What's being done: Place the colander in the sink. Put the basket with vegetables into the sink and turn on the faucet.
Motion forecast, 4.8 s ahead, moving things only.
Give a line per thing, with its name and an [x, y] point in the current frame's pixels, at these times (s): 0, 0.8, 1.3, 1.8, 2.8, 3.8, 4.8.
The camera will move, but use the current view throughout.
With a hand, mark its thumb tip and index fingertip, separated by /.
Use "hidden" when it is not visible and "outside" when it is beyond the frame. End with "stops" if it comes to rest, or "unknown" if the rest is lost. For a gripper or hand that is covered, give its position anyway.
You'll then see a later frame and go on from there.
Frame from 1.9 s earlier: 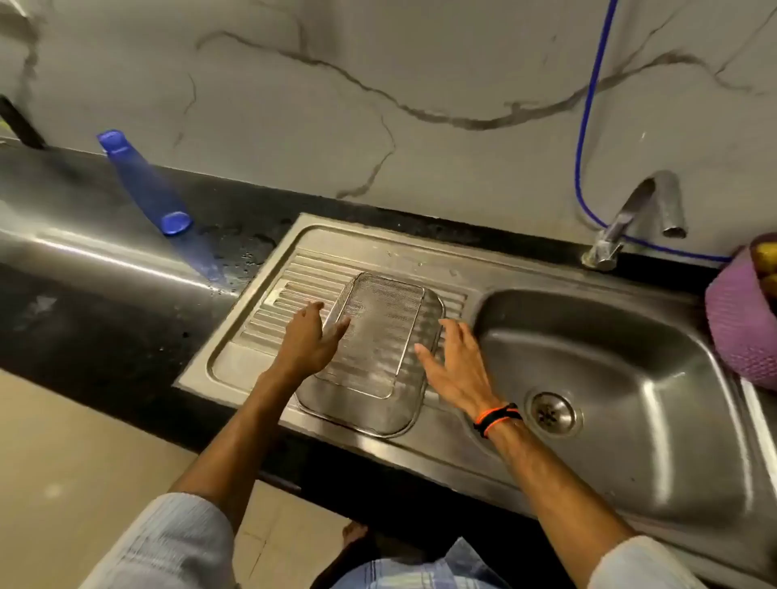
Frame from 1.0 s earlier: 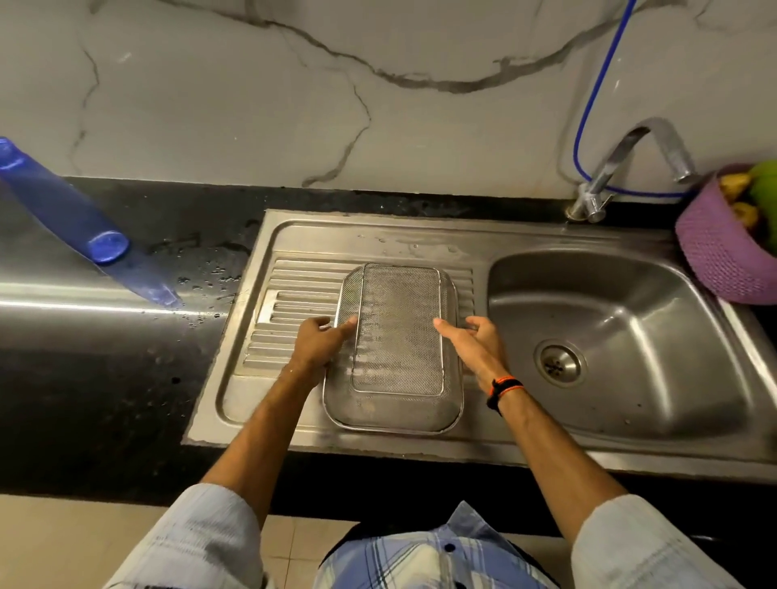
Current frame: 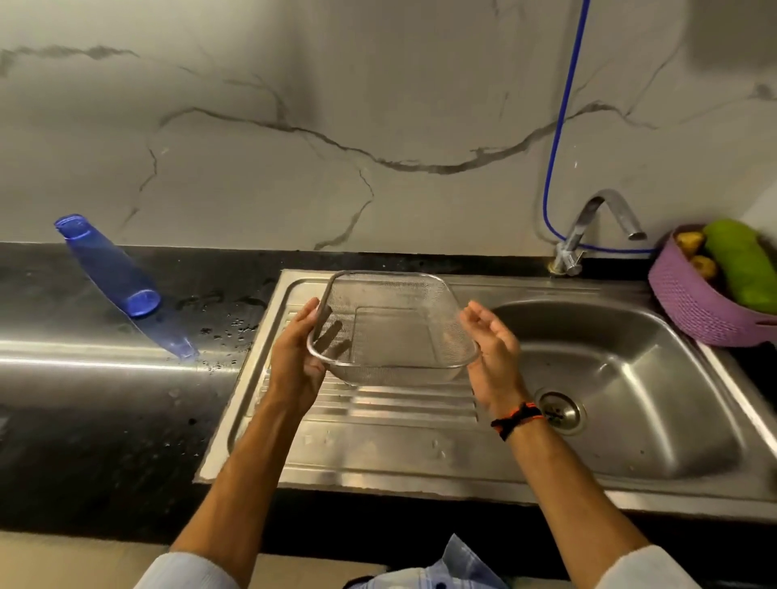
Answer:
metal mesh colander: [393, 330] [393, 393] [395, 396] [368, 393] stops
purple basket of vegetables: [716, 287] [716, 287] [716, 287] [716, 287] [716, 287] [717, 295] [676, 320]
green calabash: [744, 262] [744, 262] [744, 262] [744, 262] [744, 262] [739, 270] [700, 299]
left hand: [317, 317]/[325, 304] [336, 404]/[341, 372] [341, 406]/[344, 380] [342, 377]/[323, 353] [593, 328]/[577, 313] [712, 219]/[702, 222] [631, 258]/[622, 264]
right hand: [462, 319]/[465, 307] [451, 399]/[456, 380] [450, 404]/[456, 384] [456, 386]/[465, 368] [646, 305]/[647, 291] outside outside/[772, 320]

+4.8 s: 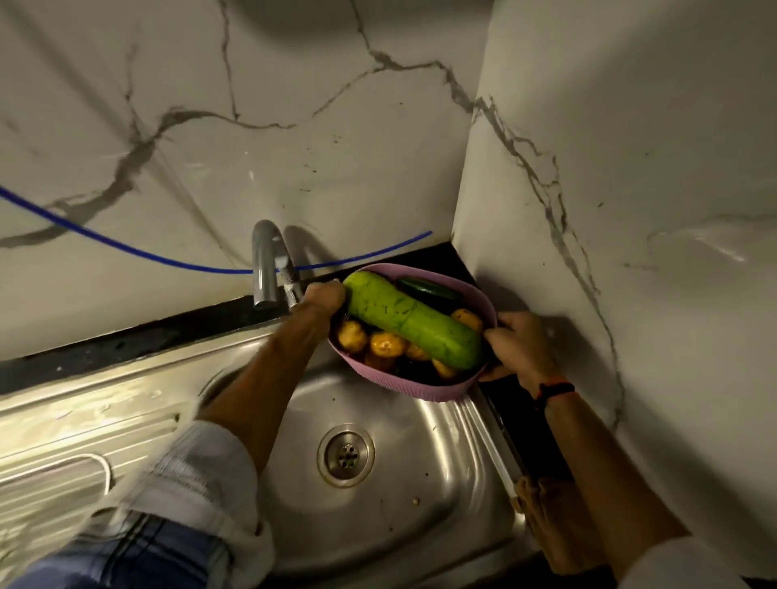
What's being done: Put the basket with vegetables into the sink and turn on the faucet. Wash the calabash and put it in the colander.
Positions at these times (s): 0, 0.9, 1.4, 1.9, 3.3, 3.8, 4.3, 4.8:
purple basket of vegetables: [413, 335] [342, 427] [338, 407] stops
green calabash: [410, 321] [329, 422] [326, 400] [323, 400] [327, 399] [304, 397] [313, 406] [312, 407]
left hand: [341, 284]/[343, 287] [258, 436]/[267, 437] [257, 412]/[266, 413] [263, 403]/[260, 414] [324, 423]/[316, 382] [322, 398]/[294, 370] [303, 385]/[288, 362] [301, 388]/[289, 363]
right hand: [485, 340]/[472, 333] [393, 394]/[377, 393] [390, 372]/[373, 372] [375, 375]/[376, 367] [288, 307]/[292, 286] [320, 352]/[322, 328] [277, 359]/[295, 338] [278, 381]/[295, 348]

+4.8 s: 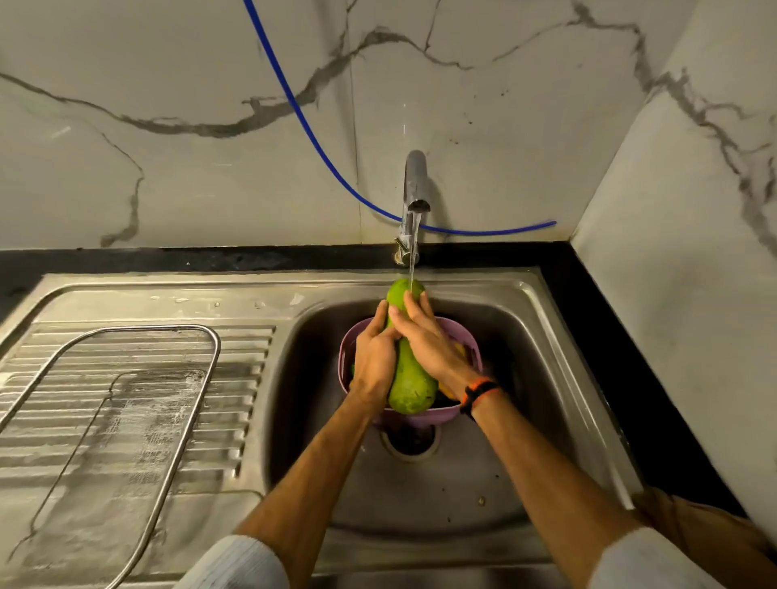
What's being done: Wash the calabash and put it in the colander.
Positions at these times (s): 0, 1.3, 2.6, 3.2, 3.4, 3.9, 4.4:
green calabash: [410, 349] [411, 359] [408, 363] [410, 350] [404, 350] [394, 355] [403, 359]
left hand: [405, 324]/[395, 302] [407, 337]/[397, 307] [416, 346]/[395, 306] [401, 325]/[422, 327] [401, 327]/[405, 308] [401, 333]/[384, 302] [412, 341]/[395, 308]
right hand: [388, 308]/[403, 290] [393, 291]/[403, 273] [390, 315]/[403, 288] [415, 312]/[416, 291] [412, 316]/[406, 293] [392, 320]/[397, 295] [404, 319]/[411, 294]

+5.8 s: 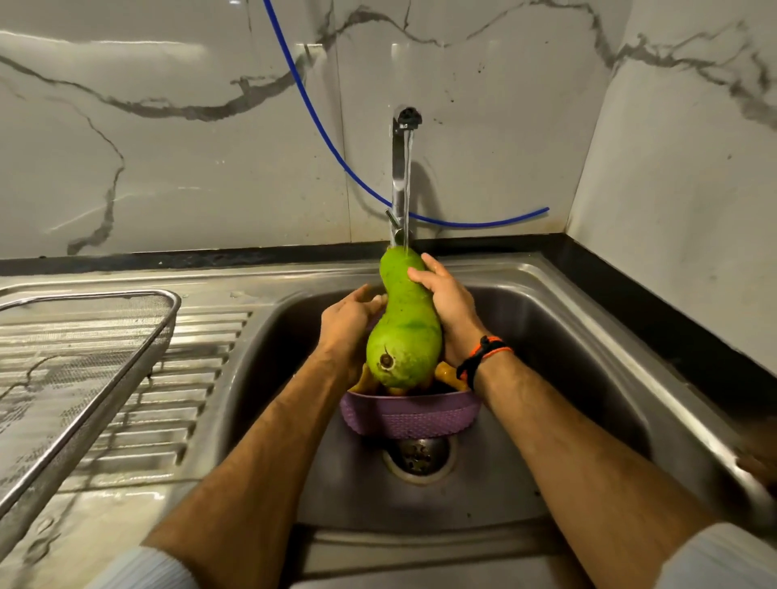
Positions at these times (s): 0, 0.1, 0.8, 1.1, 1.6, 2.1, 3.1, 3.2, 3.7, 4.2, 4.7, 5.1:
green calabash: [406, 322] [398, 318] [408, 327] [407, 327] [409, 341] [407, 332] [409, 339] [411, 347] [415, 333] [416, 352] stops
left hand: [382, 301]/[383, 291] [382, 284]/[404, 294] [401, 291]/[384, 272] [400, 291]/[381, 272] [405, 305]/[382, 281] [402, 295]/[376, 271] [407, 303]/[380, 273] [409, 309]/[383, 274] [379, 297]/[381, 286] [398, 295]/[383, 276] [399, 300]/[392, 274] [405, 297]/[397, 273]
right hand: [405, 276]/[417, 258] [396, 271]/[407, 255] [392, 283]/[399, 268] [392, 282]/[400, 265] [389, 286]/[405, 266] [386, 285]/[403, 263] [381, 286]/[401, 262] [384, 285]/[405, 258] [393, 294]/[410, 267] [392, 286]/[405, 271] [378, 270]/[400, 259] [386, 264]/[412, 258]

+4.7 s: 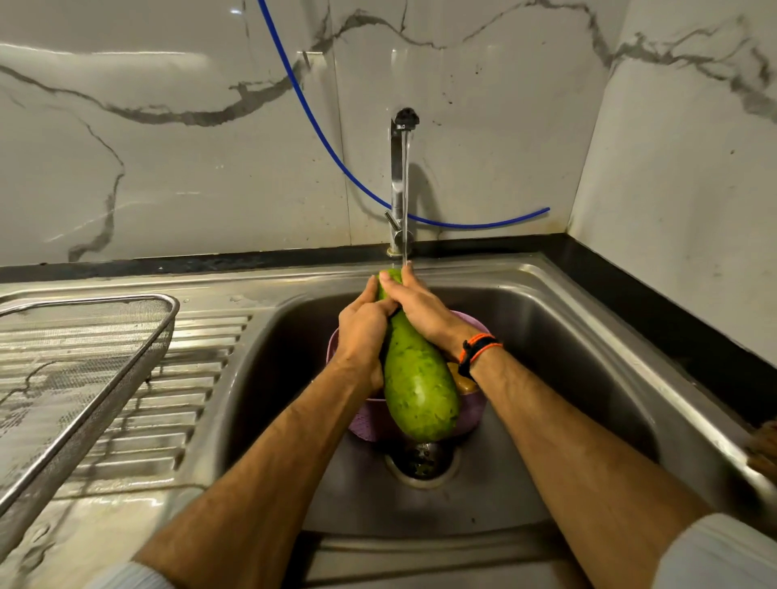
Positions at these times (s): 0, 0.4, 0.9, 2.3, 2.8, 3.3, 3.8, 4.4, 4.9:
green calabash: [414, 361] [419, 358] [414, 363] [402, 339] [404, 350] [406, 350] [406, 358] stops
left hand: [400, 301]/[392, 276] [406, 298]/[397, 274] [405, 306]/[396, 280] [397, 287]/[377, 273] [409, 295]/[385, 274] [413, 295]/[388, 274] [417, 301]/[392, 277] [417, 301]/[392, 277] [411, 305]/[393, 274]
right hand: [378, 271]/[401, 260] [386, 265]/[413, 259] [382, 269]/[409, 264] [399, 285]/[399, 270] [396, 277]/[402, 264] [399, 281]/[406, 267] [402, 278]/[406, 265] [401, 280]/[404, 265] [392, 286]/[402, 270]

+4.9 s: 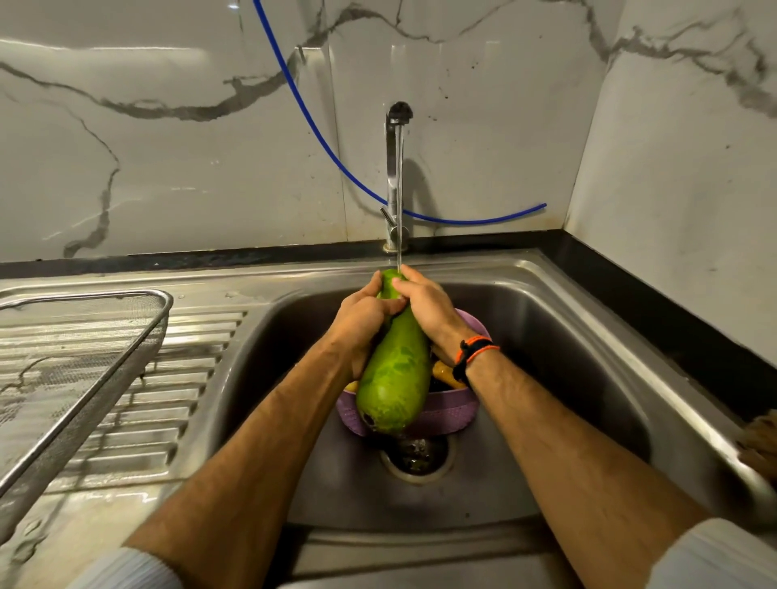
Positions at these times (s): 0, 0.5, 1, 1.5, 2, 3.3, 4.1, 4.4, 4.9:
green calabash: [397, 355] [396, 324] [402, 340] [400, 334] [401, 338] [395, 335] [410, 332] [409, 330] [410, 344]
left hand: [405, 301]/[387, 270] [390, 280]/[417, 291] [406, 295]/[387, 275] [398, 292]/[373, 273] [403, 297]/[380, 274] [398, 297]/[370, 270] [380, 291]/[380, 287] [381, 286]/[403, 286] [394, 287]/[383, 270]
right hand: [386, 282]/[397, 266] [404, 270]/[409, 259] [394, 273]/[408, 255] [387, 278]/[396, 264] [384, 278]/[396, 259] [379, 284]/[390, 265] [394, 286]/[413, 254] [398, 283]/[408, 267] [365, 270]/[393, 260]

